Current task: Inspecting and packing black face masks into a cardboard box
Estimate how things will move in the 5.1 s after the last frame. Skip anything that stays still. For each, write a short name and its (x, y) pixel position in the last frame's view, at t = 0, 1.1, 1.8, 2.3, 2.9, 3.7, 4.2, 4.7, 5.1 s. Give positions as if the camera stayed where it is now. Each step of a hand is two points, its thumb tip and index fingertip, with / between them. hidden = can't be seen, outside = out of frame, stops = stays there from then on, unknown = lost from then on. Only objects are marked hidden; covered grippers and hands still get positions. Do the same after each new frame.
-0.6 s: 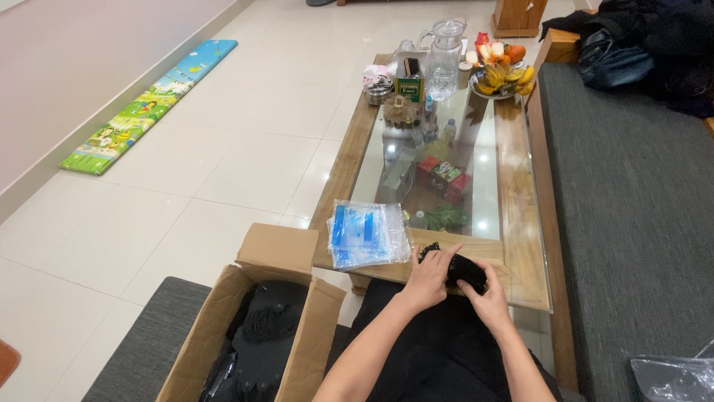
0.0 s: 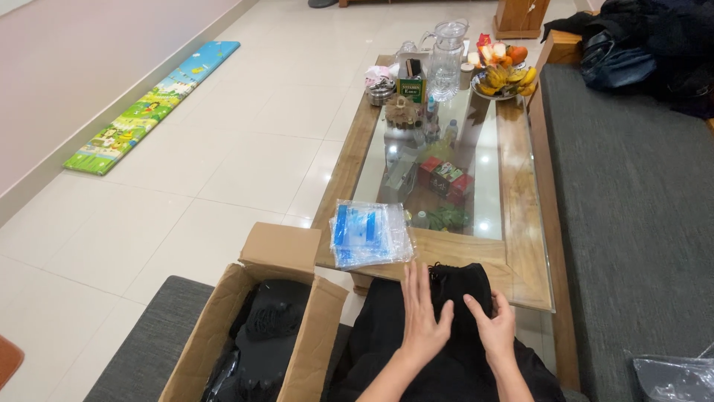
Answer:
stack of black face masks: (460, 288) (443, 311) (464, 312) (460, 313) (501, 308) (465, 297) (471, 299) (477, 292) (524, 298)
clear plastic bag with blue print: (371, 233) (371, 233) (370, 234) (370, 233) (430, 261) (428, 248) (439, 268) (463, 266) (534, 265)
clear plastic bag with blue print: hidden hidden hidden hidden hidden hidden (417, 258) (433, 267) (441, 268)
left hand: (448, 303)/(423, 265) (415, 296)/(438, 294) (388, 253)/(377, 238) (366, 234)/(364, 229) (447, 286)/(439, 275) (444, 276)/(444, 277) (464, 311)/(464, 306) (418, 282)/(415, 266) (429, 303)/(415, 262)
right hand: (468, 300)/(477, 291) (443, 320)/(441, 302) (471, 317)/(469, 310) (468, 318)/(466, 312) (509, 313)/(510, 306) (461, 293)/(471, 288) (468, 288)/(476, 287) (491, 286)/(486, 282) (542, 296)/(531, 286)

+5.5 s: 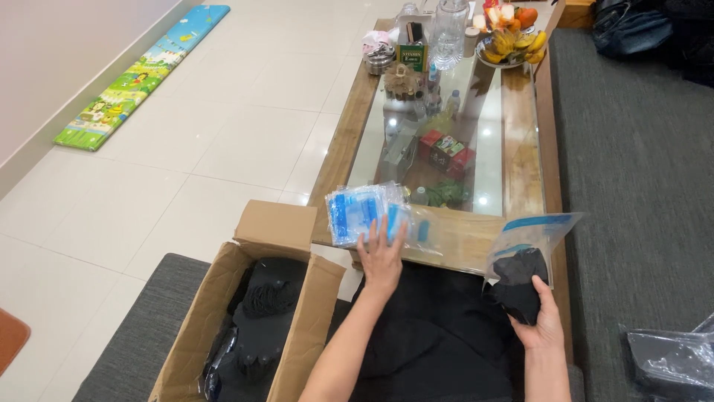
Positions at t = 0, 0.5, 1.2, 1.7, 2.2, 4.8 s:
stack of black face masks: (518, 285) (489, 284) (446, 285) (463, 287) (436, 303) (665, 354)
clear plastic bag with blue print: (527, 251) (478, 252) (431, 274) (456, 284) (434, 303) (667, 349)
clear plastic bag with blue print: (419, 231) (373, 215) stops
left hand: (390, 246)/(403, 220) (431, 272)/(392, 229) (434, 293)/(436, 280) (427, 312)/(431, 271) (413, 295)/(421, 285) (419, 310)/(423, 294)
right hand: (537, 280)/(528, 272) (505, 279)/(503, 272) (465, 305)/(465, 275) (491, 298)/(487, 272) (486, 291)/(501, 272) (593, 343)/(602, 333)

